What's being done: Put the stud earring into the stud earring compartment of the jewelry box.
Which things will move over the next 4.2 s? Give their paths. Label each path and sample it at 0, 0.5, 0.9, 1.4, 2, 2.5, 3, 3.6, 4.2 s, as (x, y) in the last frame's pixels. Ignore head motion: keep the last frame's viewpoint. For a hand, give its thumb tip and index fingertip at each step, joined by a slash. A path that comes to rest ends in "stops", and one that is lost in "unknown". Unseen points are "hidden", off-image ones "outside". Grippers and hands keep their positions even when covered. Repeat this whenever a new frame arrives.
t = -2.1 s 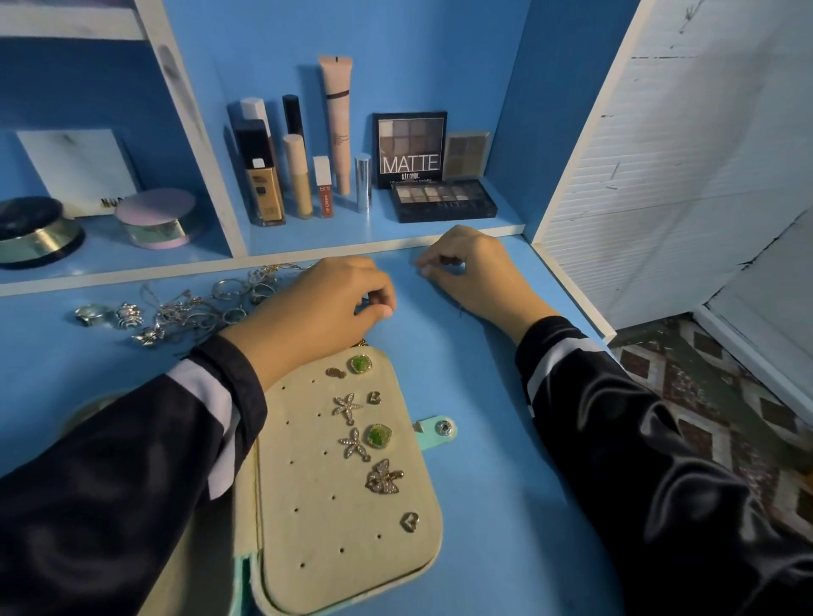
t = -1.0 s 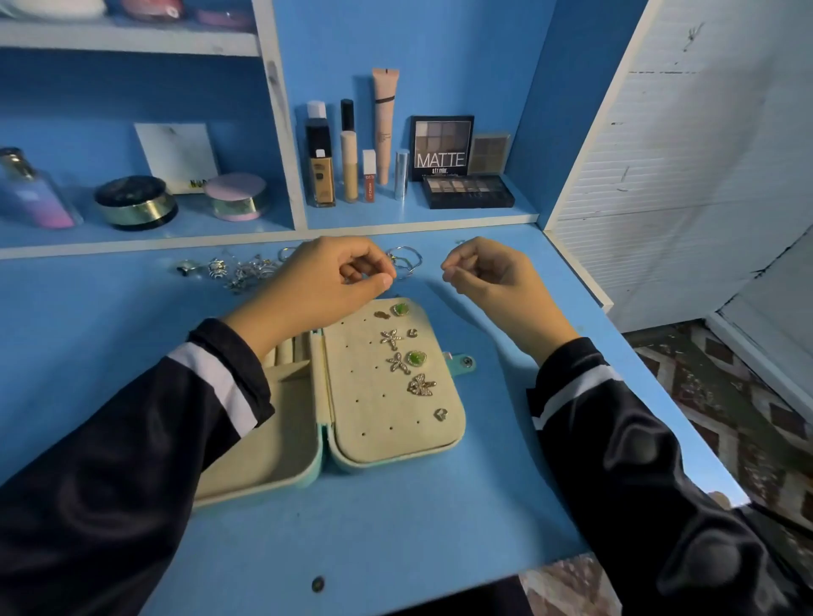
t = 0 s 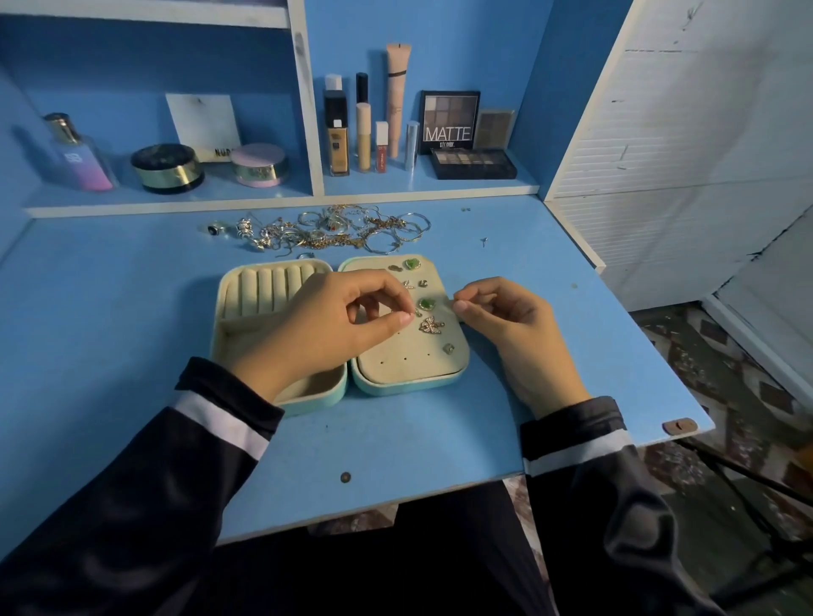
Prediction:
jewelry box's beige hinged earring panel: (406, 328) (404, 327) (407, 312) (406, 305) (406, 305) (406, 304) (407, 298) (387, 288) (350, 285)
small round gem stud earring: (413, 315) (413, 324) (418, 337) (419, 338) (420, 338) (423, 340) hidden hidden hidden
left hand: (408, 316)/(413, 312) (408, 328)/(414, 321) (413, 342)/(420, 335) (416, 342)/(422, 332) (417, 342)/(425, 333) (418, 342)/(422, 331) (419, 335)/(420, 322) (382, 319)/(411, 257) (352, 315)/(344, 263)
right hand: (453, 303)/(457, 302) (460, 312)/(459, 313) (463, 301)/(465, 296) (464, 298)/(464, 290) (464, 298)/(465, 289) (462, 298)/(463, 289) (463, 295)/(463, 282) (428, 287)/(426, 276) (398, 305)/(400, 297)

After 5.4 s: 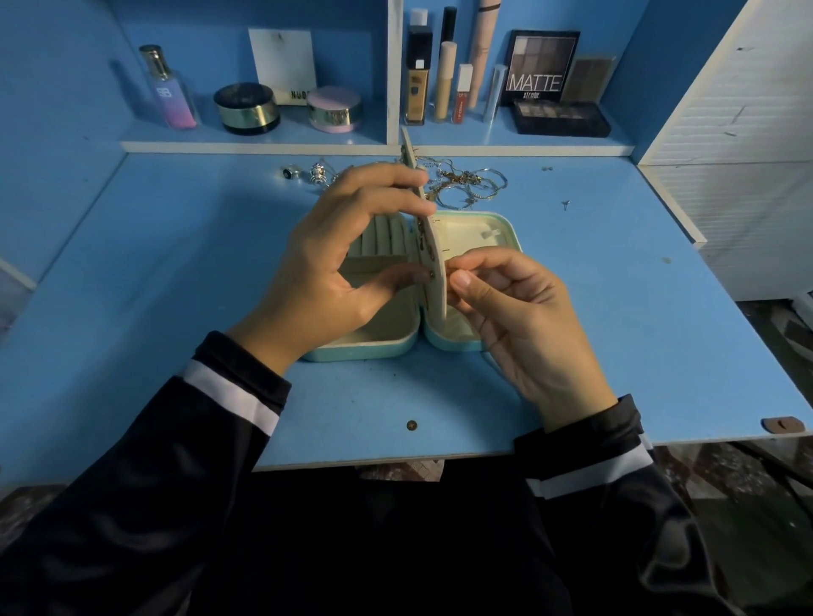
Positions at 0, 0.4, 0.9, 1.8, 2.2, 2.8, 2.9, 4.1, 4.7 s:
jewelry box's beige hinged earring panel: (427, 239) (427, 239) (427, 238) (428, 238) (426, 238) (424, 238) (424, 238) (428, 240) (454, 232)
left hand: (431, 262)/(419, 205) (432, 260)/(418, 205) (428, 261)/(418, 204) (432, 262)/(416, 207) (433, 264)/(415, 208) (429, 263)/(414, 206) (428, 264)/(413, 206) (432, 263)/(425, 199) (456, 260)/(447, 180)
right hand: (459, 284)/(453, 271) (456, 282)/(451, 269) (458, 283)/(451, 270) (452, 281)/(444, 269) (448, 283)/(448, 269) (445, 279)/(440, 272) (444, 278)/(439, 272) (459, 284)/(456, 260) (484, 273)/(487, 192)

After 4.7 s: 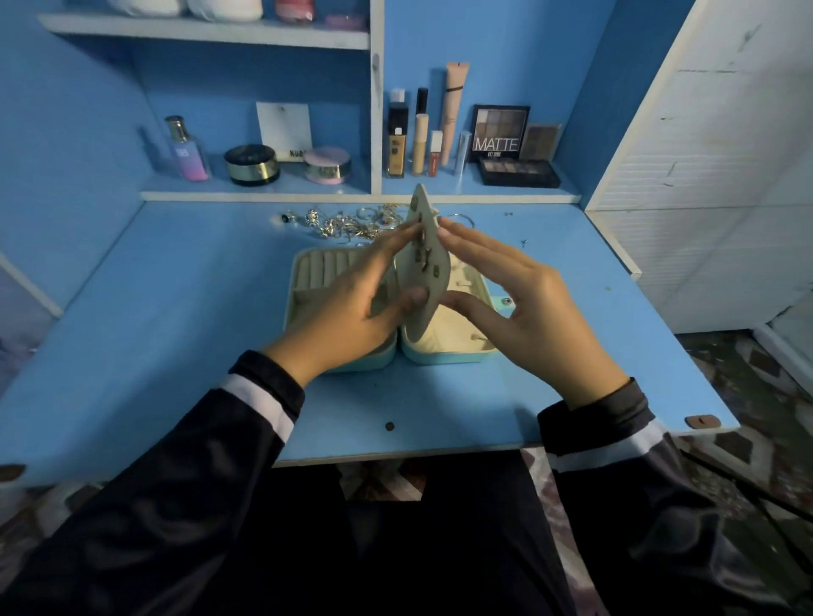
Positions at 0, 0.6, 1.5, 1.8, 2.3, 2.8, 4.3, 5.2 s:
jewelry box's beige hinged earring panel: (422, 264) (448, 289) (445, 299) stops
left hand: (423, 286)/(416, 224) (445, 313)/(439, 261) (441, 322)/(441, 271) (435, 326)/(438, 274) (425, 278)/(430, 239) (433, 232)/(441, 231) (446, 221)/(443, 221) (448, 222)/(446, 217)
right hand: (443, 294)/(443, 232) (488, 328)/(500, 283) (486, 342)/(493, 310) (502, 301)/(502, 288) (477, 247)/(475, 236) (452, 239)/(450, 232) (518, 212)/(511, 211) (517, 212)/(512, 214)

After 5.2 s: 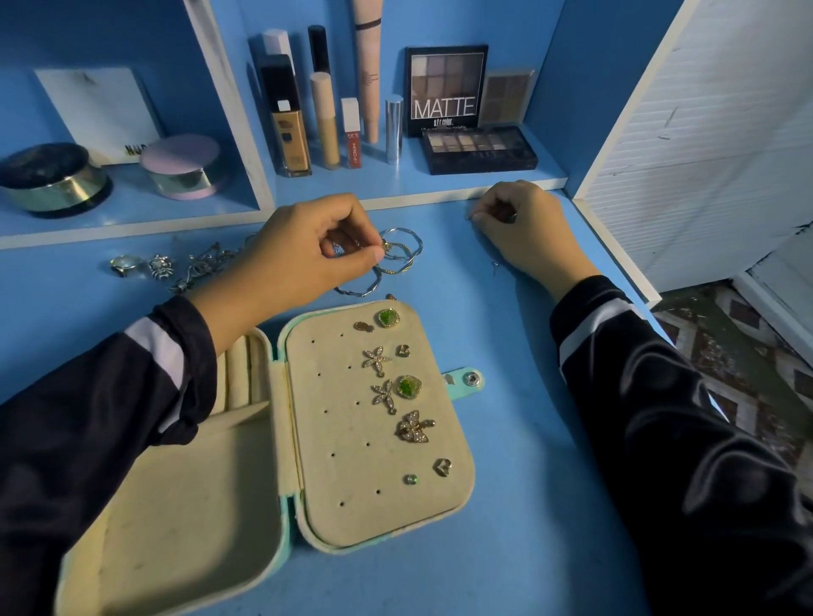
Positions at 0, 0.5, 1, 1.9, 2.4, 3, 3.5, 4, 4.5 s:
jewelry box's beige hinged earring panel: (373, 419) (373, 419) (373, 419) (373, 419) (378, 412) (378, 413) (376, 412) (367, 397) (322, 392)
small bronze stud earring: (384, 248) (381, 242) (362, 279) (327, 323) (330, 331) (334, 324) (335, 318) hidden hidden
tiny earring back: (471, 217) (484, 207) (438, 260) (405, 300) hidden hidden hidden hidden hidden
left hand: (378, 253)/(374, 246) (370, 245)/(385, 235) (350, 283)/(365, 276) (318, 322)/(329, 321) (318, 333)/(331, 331) (325, 324)/(335, 322) (330, 317)/(338, 297) (313, 314)/(324, 264) (284, 313)/(276, 269)
right hand: (482, 215)/(475, 218) (492, 199)/(489, 204) (447, 248)/(446, 256) (415, 298)/(412, 305) (414, 286)/(410, 289) (415, 283)/(410, 288) (415, 282)/(411, 285) (408, 255)/(401, 264) (328, 286)/(334, 274)

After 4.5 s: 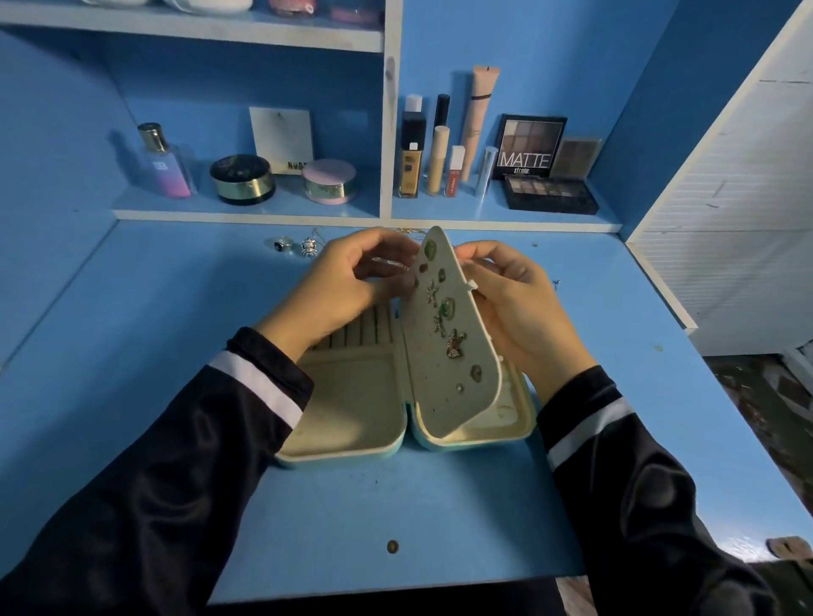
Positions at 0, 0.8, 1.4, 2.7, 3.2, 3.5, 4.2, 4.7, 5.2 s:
jewelry box's beige hinged earring panel: (445, 330) (415, 333) (417, 335) (416, 337) (412, 338) (414, 336) (417, 334) (441, 332) (472, 347)
left hand: (413, 282)/(417, 250) (396, 284)/(396, 253) (396, 283)/(396, 253) (399, 284)/(396, 253) (395, 286)/(393, 253) (396, 286)/(394, 256) (396, 286)/(397, 256) (408, 279)/(416, 251) (439, 313)/(450, 261)
right hand: (450, 266)/(453, 260) (419, 285)/(417, 275) (413, 290)/(411, 279) (413, 288)/(407, 281) (412, 288)/(410, 282) (414, 286)/(410, 281) (419, 283)/(412, 269) (455, 260)/(440, 230) (512, 297)/(493, 265)

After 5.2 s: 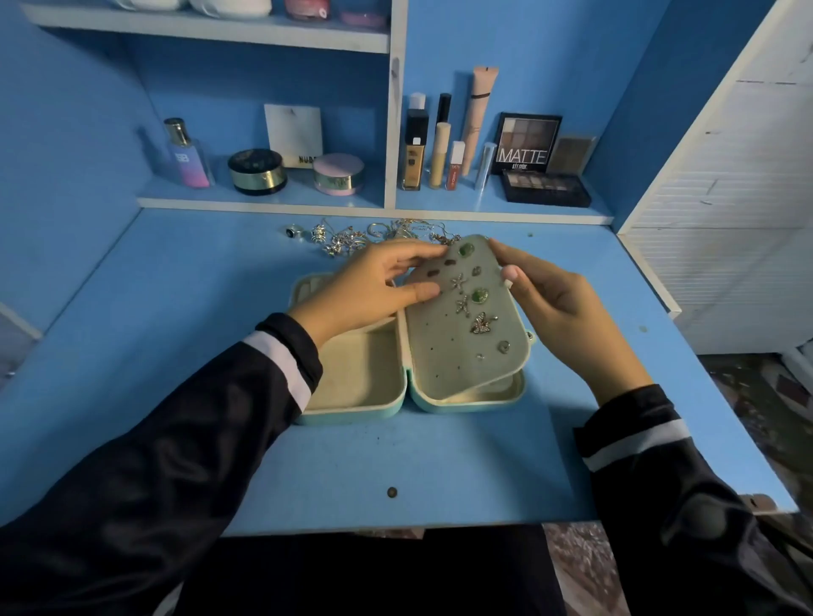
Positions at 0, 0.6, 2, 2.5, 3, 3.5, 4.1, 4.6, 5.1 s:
jewelry box's beige hinged earring panel: (465, 318) (463, 341) stops
tiny silver stud earring: (542, 263) (542, 263) (542, 263) (542, 263) (542, 263) (535, 246) (526, 230) (524, 226) (510, 233)
left hand: (437, 292)/(447, 244) (447, 305)/(454, 271) (489, 240)/(498, 236) (521, 251)/(527, 246) (526, 255)/(531, 252) (521, 251)/(524, 253) (512, 236)/(516, 233) (513, 234)/(516, 230) (498, 239)/(498, 236)
right hand: (503, 274)/(486, 247) (508, 311)/(493, 287) (535, 262)/(526, 258) (546, 234)/(541, 229) (540, 233)/(529, 227) (546, 233)/(529, 230) (541, 232)/(530, 231) (542, 230)/(538, 227) (544, 242)/(538, 244)

